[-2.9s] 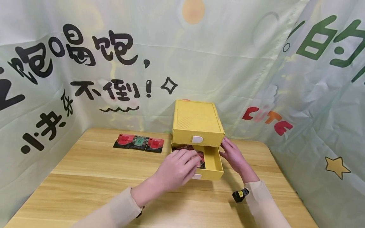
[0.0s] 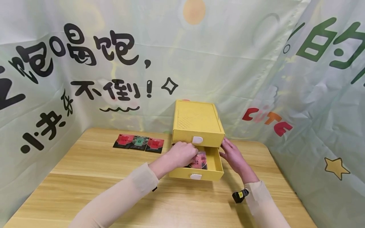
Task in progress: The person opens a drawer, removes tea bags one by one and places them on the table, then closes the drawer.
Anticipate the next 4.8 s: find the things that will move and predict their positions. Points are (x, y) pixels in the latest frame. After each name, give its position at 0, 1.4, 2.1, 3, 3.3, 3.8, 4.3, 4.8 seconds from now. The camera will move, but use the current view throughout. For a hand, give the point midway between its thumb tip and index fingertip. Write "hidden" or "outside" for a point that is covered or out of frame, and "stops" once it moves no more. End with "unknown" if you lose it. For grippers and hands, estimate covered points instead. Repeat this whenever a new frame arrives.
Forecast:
pink and black tea bag: (198, 161) (199, 162) (191, 152) (171, 139) (163, 137) (149, 138) (136, 142) (128, 146)
left hand: (196, 158) (199, 159) (191, 148) (168, 135) (160, 132) (148, 132) (139, 134) (132, 137)

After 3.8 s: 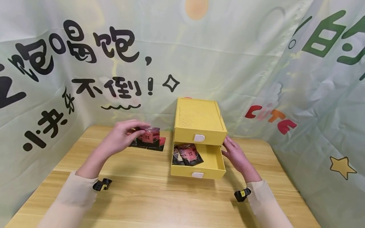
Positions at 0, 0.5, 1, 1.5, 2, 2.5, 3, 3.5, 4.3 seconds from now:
pink and black tea bag: (150, 137) (137, 140) (129, 144) (123, 146) (119, 150) (118, 153) stops
left hand: (149, 131) (139, 132) (133, 135) (128, 138) (124, 142) (123, 144) (122, 145) (122, 145) (122, 134)

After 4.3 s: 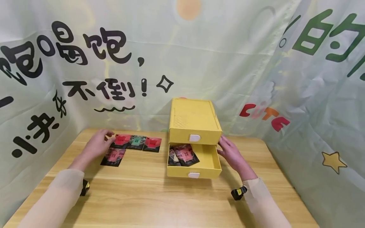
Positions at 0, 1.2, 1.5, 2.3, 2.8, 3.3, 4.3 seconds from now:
pink and black tea bag: (186, 155) (186, 155) (191, 158) (193, 156) (192, 156) (189, 151) (180, 151)
left hand: (117, 136) (187, 151) (194, 162) (193, 164) (188, 160) (192, 154) (182, 152)

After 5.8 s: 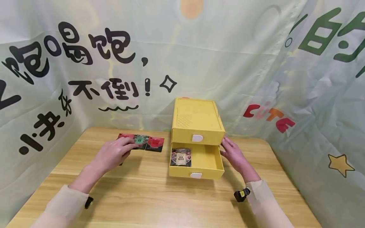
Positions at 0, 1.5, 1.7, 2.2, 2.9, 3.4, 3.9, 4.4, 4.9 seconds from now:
pink and black tea bag: (134, 148) (138, 156) (138, 156) (136, 157) (136, 157) (137, 157) (135, 157) (131, 157) (131, 157)
left hand: (136, 148) (140, 157) (140, 158) (140, 162) (139, 163) (139, 164) (139, 161) (141, 151) (152, 147)

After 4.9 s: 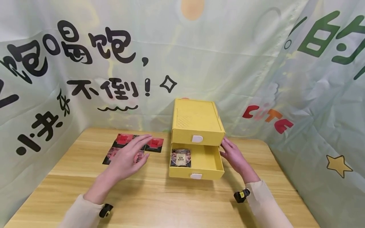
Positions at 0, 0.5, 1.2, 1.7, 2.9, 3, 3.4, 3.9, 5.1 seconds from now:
beige and black tea bag: (181, 158) (181, 158) (181, 158) (184, 159) (188, 161) (188, 161) (188, 160) (188, 160) (189, 153)
left hand: (153, 148) (170, 148) (188, 150) (191, 157) (191, 164) (191, 164) (189, 163) (190, 164) (190, 155)

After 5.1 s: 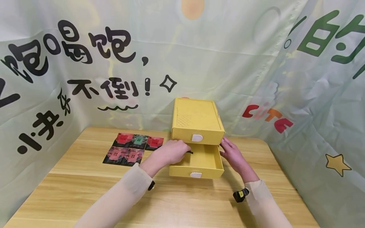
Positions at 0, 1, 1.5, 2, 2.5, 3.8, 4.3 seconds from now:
beige and black tea bag: (189, 152) (181, 145) (173, 138) (161, 133) (154, 139) (157, 154) (156, 156)
left hand: (190, 154) (186, 145) (178, 140) (165, 135) (156, 139) (157, 156) (156, 160)

